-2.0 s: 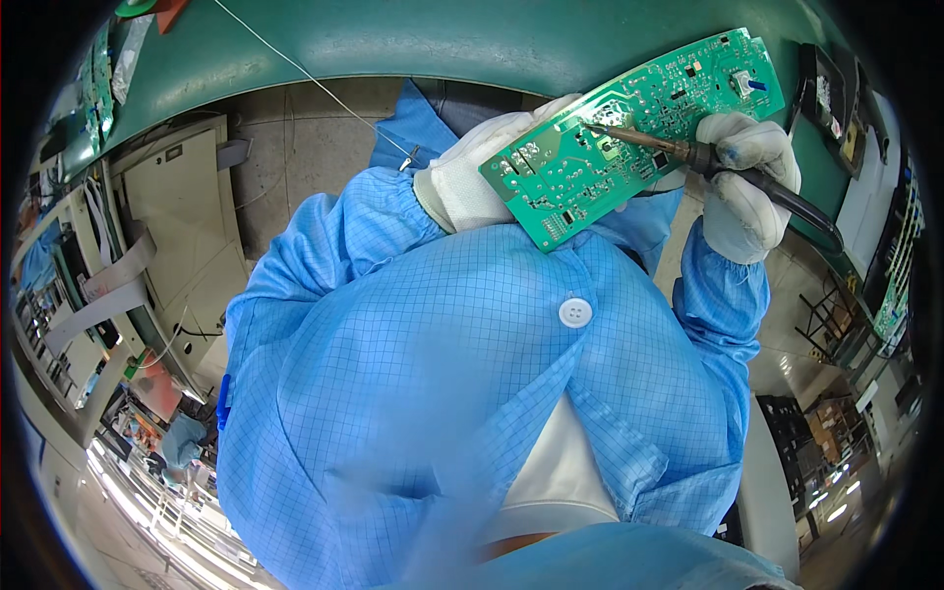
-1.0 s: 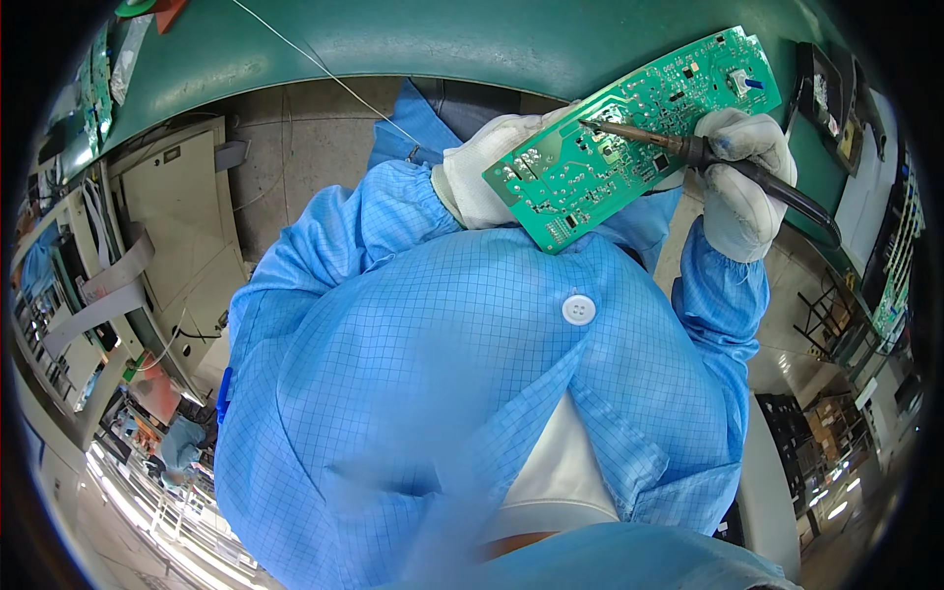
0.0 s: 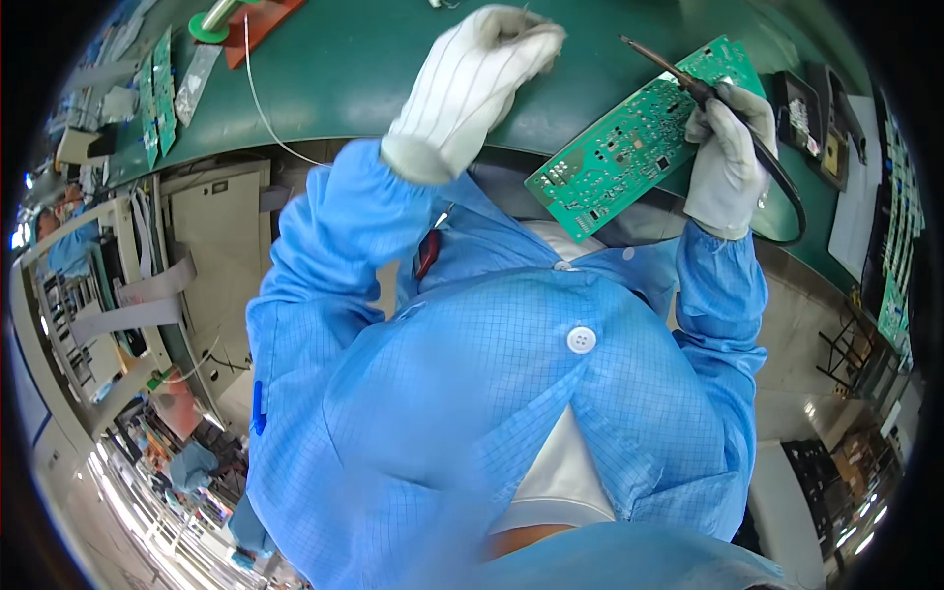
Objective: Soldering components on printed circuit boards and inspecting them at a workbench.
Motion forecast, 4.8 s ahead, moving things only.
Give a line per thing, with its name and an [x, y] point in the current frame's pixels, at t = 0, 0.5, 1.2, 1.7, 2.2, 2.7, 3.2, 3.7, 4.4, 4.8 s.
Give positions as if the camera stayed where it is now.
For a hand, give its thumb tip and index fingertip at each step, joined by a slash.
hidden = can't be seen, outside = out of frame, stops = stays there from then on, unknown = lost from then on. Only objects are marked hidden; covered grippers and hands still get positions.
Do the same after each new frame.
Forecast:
long green circuit board: [646, 139] [662, 145] [660, 146] [651, 139] [637, 86] stops
soldering iron: [699, 91] [721, 90] [721, 82] [735, 72] [828, 196] [698, 137] [673, 122] [733, 122] [676, 108] [673, 107]
thin solder wire: [268, 127] [268, 127] [268, 127] [277, 147] [251, 136] [270, 122] [286, 129] [259, 158] [282, 114] [284, 112]
left hand: [562, 58]/[551, 32] [556, 10]/outside outside [576, 183]/[569, 121] [479, 68]/[486, 39] [530, 75]/[527, 63] [567, 162]/[577, 145] [467, 71]/[454, 66] [561, 75]/[552, 63] [560, 85]/[549, 63]
right hand: [718, 102]/[718, 88] [731, 98]/[736, 90] [724, 84]/[734, 82] [740, 85]/[755, 83] [821, 186]/[835, 194] [706, 160]/[723, 139] [644, 163]/[648, 142] [722, 144]/[752, 129] [683, 126]/[695, 105] [677, 125]/[693, 106]

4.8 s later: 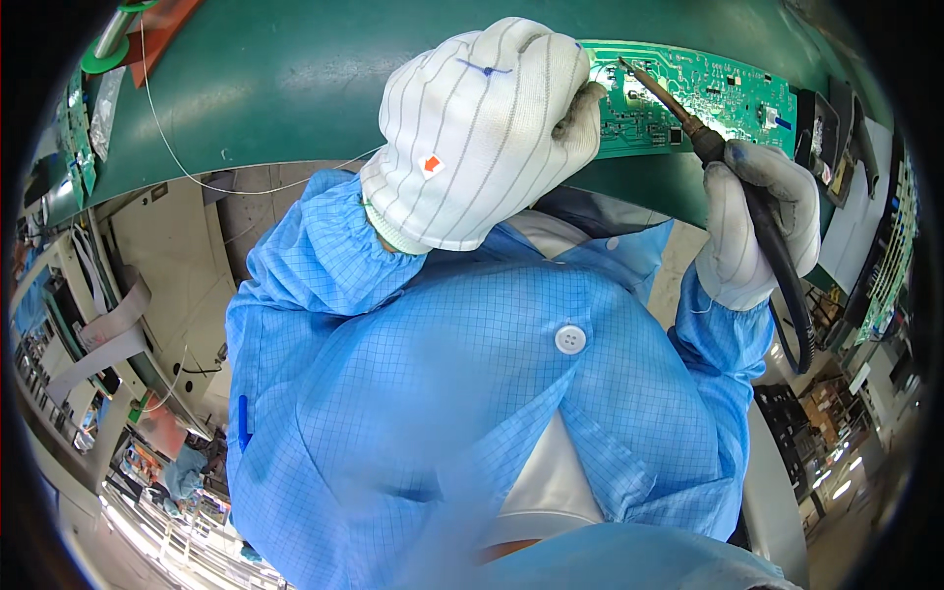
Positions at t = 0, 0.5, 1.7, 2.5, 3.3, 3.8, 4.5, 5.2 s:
soldering iron: [708, 145] [714, 140] [725, 160] [714, 172] [879, 266] hidden hidden hidden
thin solder wire: [192, 177] [184, 177] [183, 180] [181, 182] [181, 195] [223, 217] [282, 243] [184, 247]
left hand: [571, 101]/[567, 77] [548, 116]/[509, 82] [541, 164]/[517, 102] [542, 169]/[515, 101] [536, 154]/[478, 89] [426, 213]/[399, 199] [421, 258]/[402, 251] [348, 181]/[357, 150]
right hand: [708, 165]/[734, 153] [722, 165]/[740, 145] [731, 188]/[753, 168] [723, 194]/[746, 183] [886, 286]/[880, 269] [796, 211]/[809, 182] [493, 158]/[497, 137] [728, 141]/[742, 105]

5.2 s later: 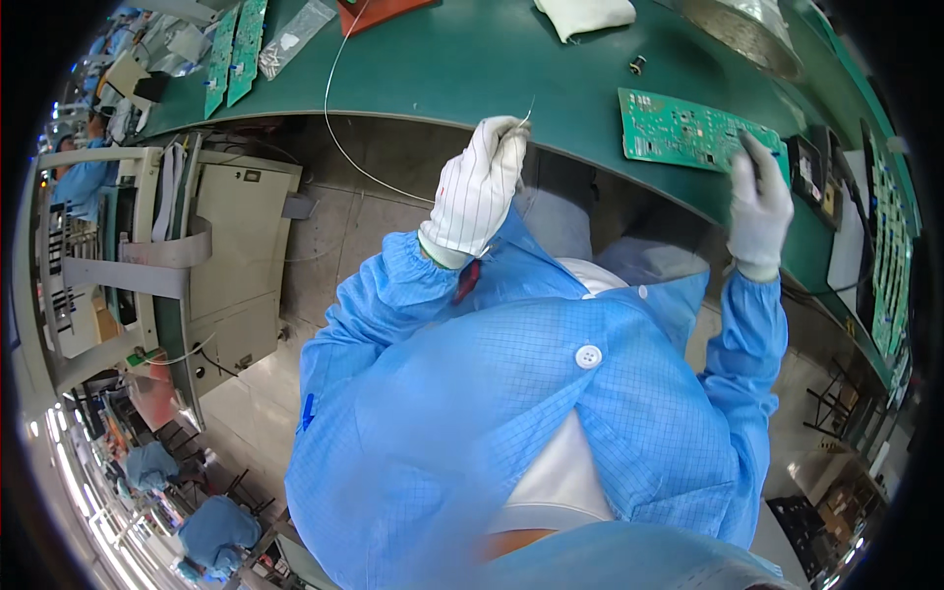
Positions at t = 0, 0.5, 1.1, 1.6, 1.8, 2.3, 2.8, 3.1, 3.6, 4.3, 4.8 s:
soldering iron: hidden hidden hidden [821, 215] [736, 187] [727, 172] [728, 160] [729, 155] [732, 164] [824, 215] [723, 190]
thin solder wire: [344, 153] [347, 103] [409, 89] [437, 78] [441, 79] [434, 83] [441, 74] [428, 79] [438, 73] [479, 70] [453, 68]
left hand: [520, 143]/[523, 133] [523, 67]/[533, 44] [607, 105]/[600, 101] [637, 133]/[632, 125] [644, 138]/[639, 131] [645, 137]/[643, 126] [644, 140]/[617, 110] [630, 166]/[603, 126] [632, 150]/[611, 125] [637, 126]/[641, 117] [645, 130]/[642, 120]
right hand: [740, 158]/[745, 137] [842, 246]/[848, 231] [845, 224]/[853, 202] [825, 227]/[835, 219] [741, 202]/[755, 188] [727, 186]/[742, 171] [730, 171]/[743, 156] [740, 163]/[744, 150] [736, 177]/[748, 162] [824, 232]/[829, 231] [719, 206]/[737, 194]

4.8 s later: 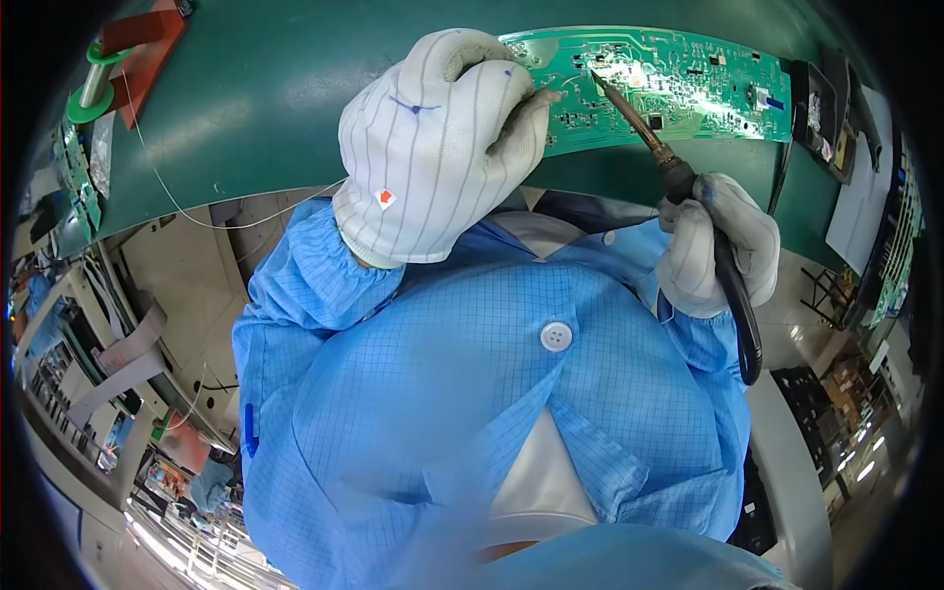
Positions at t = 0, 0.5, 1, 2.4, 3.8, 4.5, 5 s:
long green circuit board: [643, 86] [643, 86] [643, 86] [630, 85] [623, 82] [634, 83] [643, 87]
soldering iron: [677, 177] [672, 171] [672, 172] [652, 175] [655, 153] [661, 167] [715, 170]
left hand: [529, 95]/[514, 89] [530, 96]/[517, 87] [530, 93]/[525, 84] [530, 97]/[519, 83] [528, 104]/[489, 95] [490, 135]/[481, 109] [495, 121]/[481, 109]
right hand: [669, 200]/[700, 189] [664, 192]/[696, 179] [664, 194]/[693, 186] [660, 199]/[683, 179] [678, 175]/[694, 153] [661, 197]/[686, 173] [720, 187]/[743, 173]

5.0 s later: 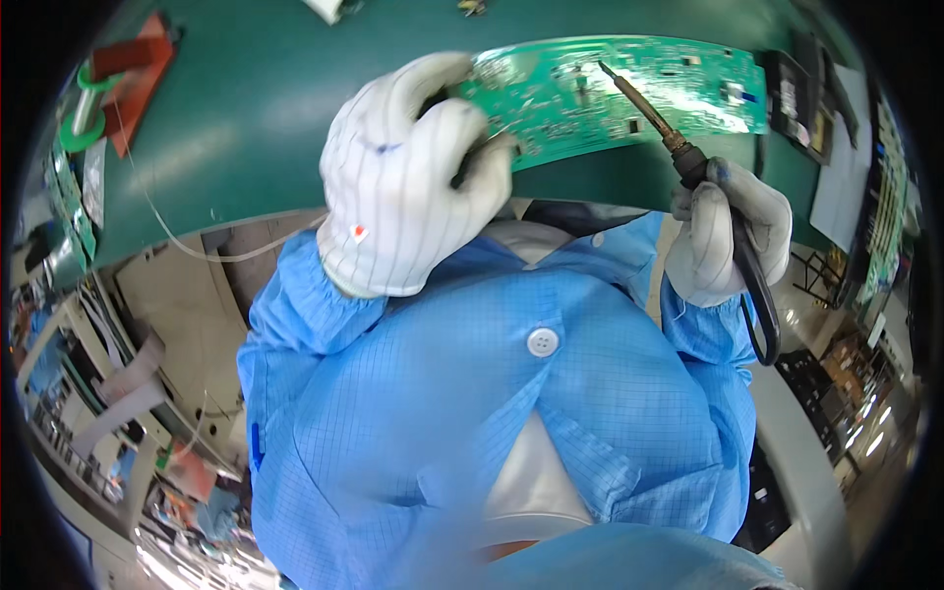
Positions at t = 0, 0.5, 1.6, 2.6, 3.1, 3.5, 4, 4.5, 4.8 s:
long green circuit board: [617, 93] [626, 87] [626, 87] [626, 87] [632, 81] [613, 71] [610, 145] [611, 157] [597, 157]
soldering iron: [690, 164] [839, 206] [863, 154] stops
thin solder wire: [180, 246] [180, 289] [134, 184] [175, 284] [180, 287] [181, 273] [188, 292] stops
left hand: [481, 137]/[468, 127] [436, 150]/[425, 154] outside [465, 119]/[420, 101] [483, 109]/[433, 91] [496, 95]/[428, 65] [466, 259]/[472, 248] [470, 283]/[475, 278] [474, 279]/[482, 265]
right hand: [697, 180]/[718, 164] [836, 206]/[833, 191] [749, 120]/[740, 79] [486, 171]/[508, 115] [588, 111]/[602, 63] [699, 98]/[686, 64] [655, 173]/[639, 133] [621, 194]/[614, 163] [620, 192]/[608, 167]

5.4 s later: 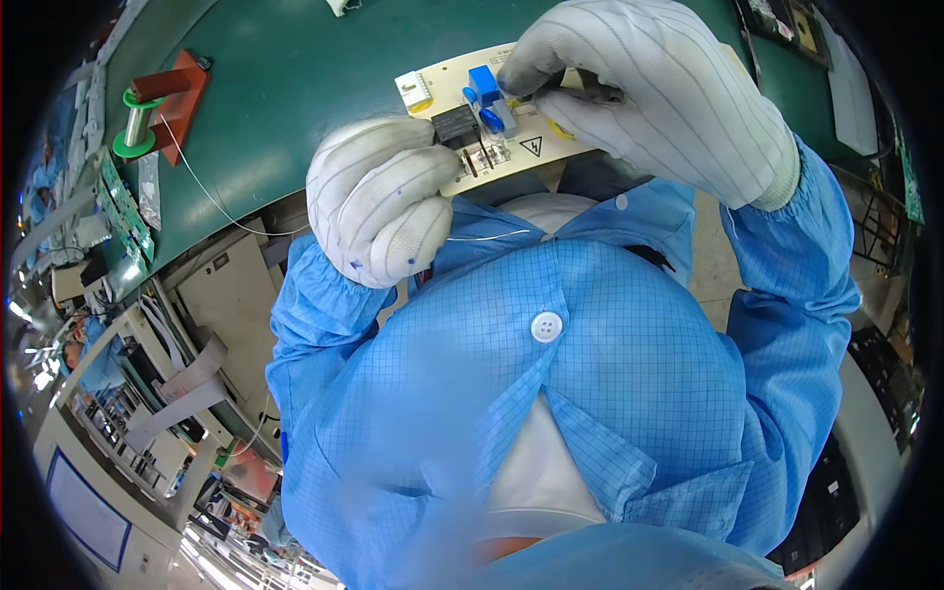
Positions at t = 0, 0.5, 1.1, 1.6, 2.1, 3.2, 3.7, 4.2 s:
long green circuit board: [558, 111] [555, 125] [555, 84] [556, 81] [577, 27] [551, 20] stops
soldering iron: hidden hidden hidden hidden hidden [614, 58] [597, 49] [628, 26]
thin solder wire: [230, 218] [233, 217] [222, 235] [209, 212] [200, 190] [195, 173] stops
left hand: [451, 209]/[446, 199] [455, 197]/[449, 193] [459, 144]/[433, 146] [475, 115]/[491, 73] [464, 62]/[447, 23] [460, 35]/[430, 23] [460, 34]/[436, 19] [461, 39]/[429, 24]
right hand: [547, 106]/[536, 85] [556, 114]/[537, 83] [636, 90]/[621, 42] [631, 86]/[614, 35] [794, 53]/[802, 32] [691, 99]/[691, 71] [671, 82]/[663, 56] [706, 66]/[695, 40]

